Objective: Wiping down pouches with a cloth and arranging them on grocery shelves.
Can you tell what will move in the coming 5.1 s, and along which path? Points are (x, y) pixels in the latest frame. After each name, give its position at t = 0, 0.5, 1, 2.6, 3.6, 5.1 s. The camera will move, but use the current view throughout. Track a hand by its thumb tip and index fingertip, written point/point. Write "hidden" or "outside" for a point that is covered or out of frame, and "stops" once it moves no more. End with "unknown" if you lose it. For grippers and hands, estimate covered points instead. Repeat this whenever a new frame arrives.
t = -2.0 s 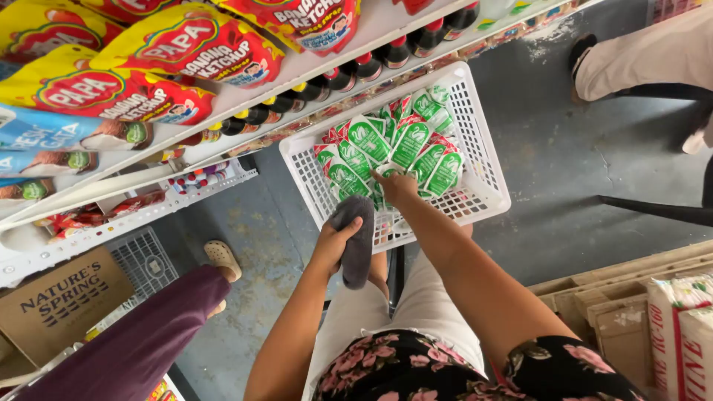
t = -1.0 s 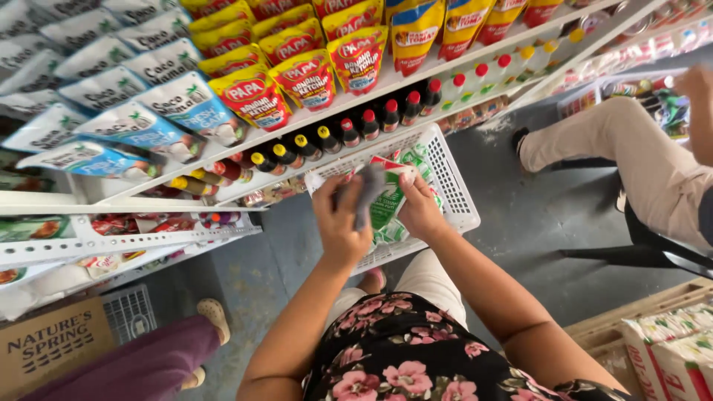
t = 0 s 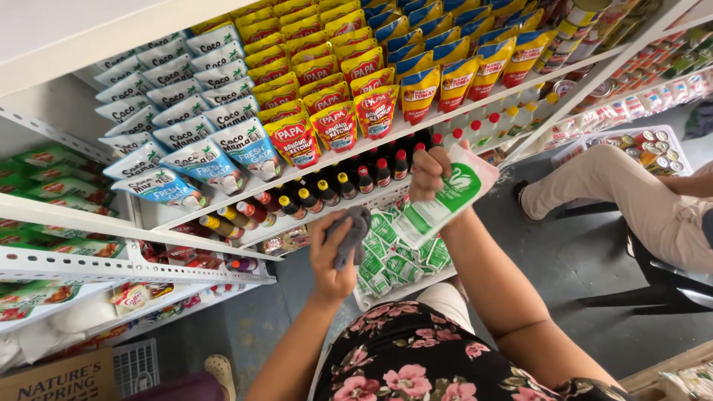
dark gray cloth: (352, 232) (417, 202) (376, 231) outside outside outside
green Silver Swan vinegar pouch: (446, 196) (427, 180) (410, 169) outside outside outside
left hand: (355, 243)/(357, 221) (411, 222)/(428, 189) (368, 245)/(378, 223) outside outside outside
right hand: (461, 142)/(446, 176) (417, 151)/(397, 173) (438, 121)/(412, 135) outside outside (255, 110)/(245, 80)

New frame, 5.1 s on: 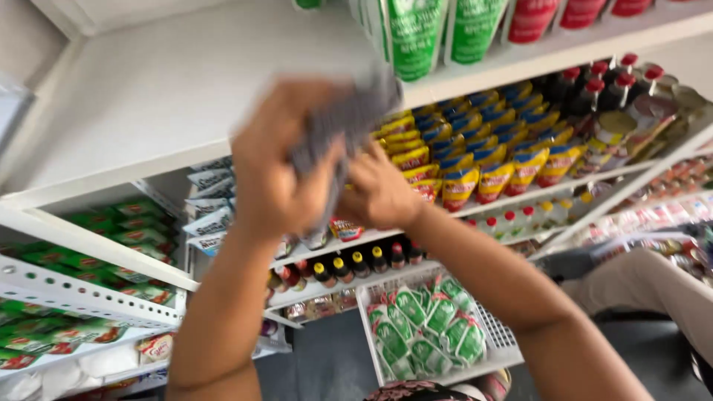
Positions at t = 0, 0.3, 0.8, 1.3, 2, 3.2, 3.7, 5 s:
dark gray cloth: (340, 134) (406, 272) (411, 298) (409, 310) (401, 305) (428, 279) (454, 260) outside
green Silver Swan vinegar pouch: hidden hidden (441, 290) (424, 293) (429, 279) (457, 235) (477, 257) outside
left hand: (335, 138)/(337, 100) (403, 276)/(410, 250) (414, 287)/(414, 278) (411, 303)/(408, 296) (403, 294)/(401, 288) (412, 291)/(431, 273) (459, 270)/(464, 239) outside
right hand: (333, 206)/(332, 186) (417, 282)/(413, 262) (438, 314)/(443, 311) (422, 294)/(431, 294) (421, 281)/(428, 281) (481, 220)/(460, 217) (515, 228)/(488, 225) (314, 59)/(327, 51)

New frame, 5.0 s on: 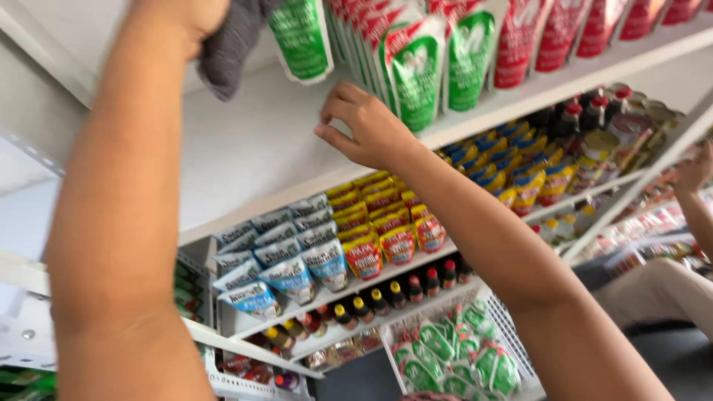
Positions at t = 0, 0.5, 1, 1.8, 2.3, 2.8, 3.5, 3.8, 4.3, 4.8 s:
dark gray cloth: (234, 42) (287, 17) (294, 30) (298, 34) (300, 39) (355, 142) (433, 288) (427, 334) (443, 358) (464, 360)
green Silver Swan vinegar pouch: (300, 36) (311, 28) (311, 37) (316, 39) (319, 40) (325, 29) hidden hidden hidden hidden
left hand: (291, 10)/outside (293, 6)/outside (296, 18)/outside (299, 20)/outside (303, 28)/(304, 13) unknown
right hand: (320, 133)/(331, 124) (324, 145)/(330, 125) (322, 143)/(331, 126) (322, 144)/(332, 129) (325, 141)/(335, 128) (333, 133)/(348, 127) (488, 269)/(494, 255) (487, 319)/(488, 314) (489, 343)/(487, 340) (498, 350)/(498, 353)

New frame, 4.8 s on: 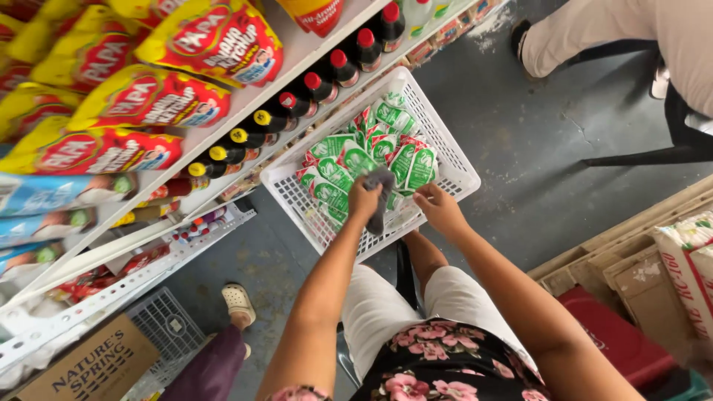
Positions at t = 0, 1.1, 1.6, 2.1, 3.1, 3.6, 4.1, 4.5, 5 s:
dark gray cloth: (380, 195) (358, 268) (285, 313) (298, 353) outside hidden hidden hidden hidden
green Silver Swan vinegar pouch: (358, 162) (356, 171) (360, 206) (366, 213) (289, 282) hidden hidden hidden hidden
left hand: (381, 185)/(372, 179) (366, 286)/(367, 264) (285, 311)/(260, 300) (272, 352)/(235, 315) outside unknown
right hand: (413, 195)/(414, 193) (383, 182)/(344, 179) (377, 185)/(325, 179) (357, 195)/(307, 190) (288, 208)/(257, 197) unknown

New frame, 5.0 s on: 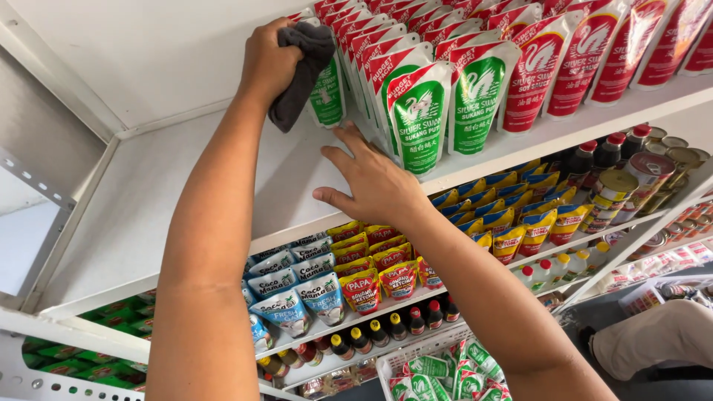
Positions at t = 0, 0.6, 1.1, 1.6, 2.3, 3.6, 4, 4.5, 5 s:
dark gray cloth: (301, 69) (303, 76) (235, 101) (442, 355) outside (471, 302) (490, 342) outside (529, 338)
green Silver Swan vinegar pouch: hidden hidden hidden hidden (429, 374) (488, 371) (496, 359) (503, 350) (538, 383)
left hand: (301, 49)/(302, 31) (300, 54)/(301, 32) (208, 78)/(181, 56) (439, 348)/(432, 321) outside/(430, 389) (485, 325)/(475, 290) (500, 358)/(493, 323) outside/(528, 386) (529, 356)/(515, 321)
right hand: (316, 195)/(325, 151) (319, 192)/(329, 151) (326, 199)/(335, 170) (459, 312)/(454, 309) (511, 380)/(508, 377) (511, 344)/(468, 351) (532, 339)/(465, 337) (527, 327)/(480, 321) (537, 324)/(496, 327)

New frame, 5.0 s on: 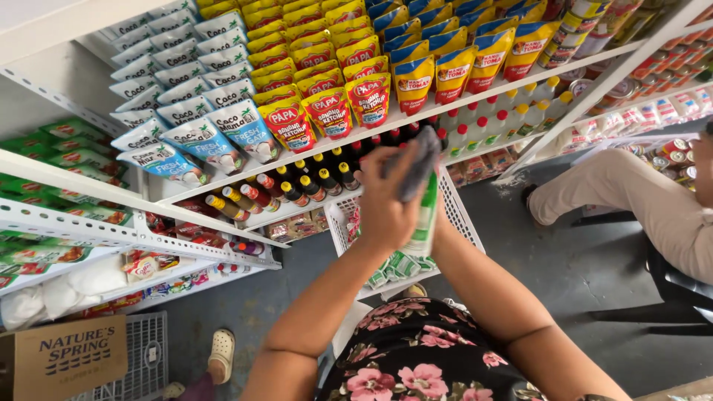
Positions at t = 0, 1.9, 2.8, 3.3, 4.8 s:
dark gray cloth: (414, 164) hidden outside outside (287, 122)
green Silver Swan vinegar pouch: (424, 209) hidden outside outside outside
right hand: (437, 156)/(395, 159) outside outside outside (340, 118)/(346, 100)

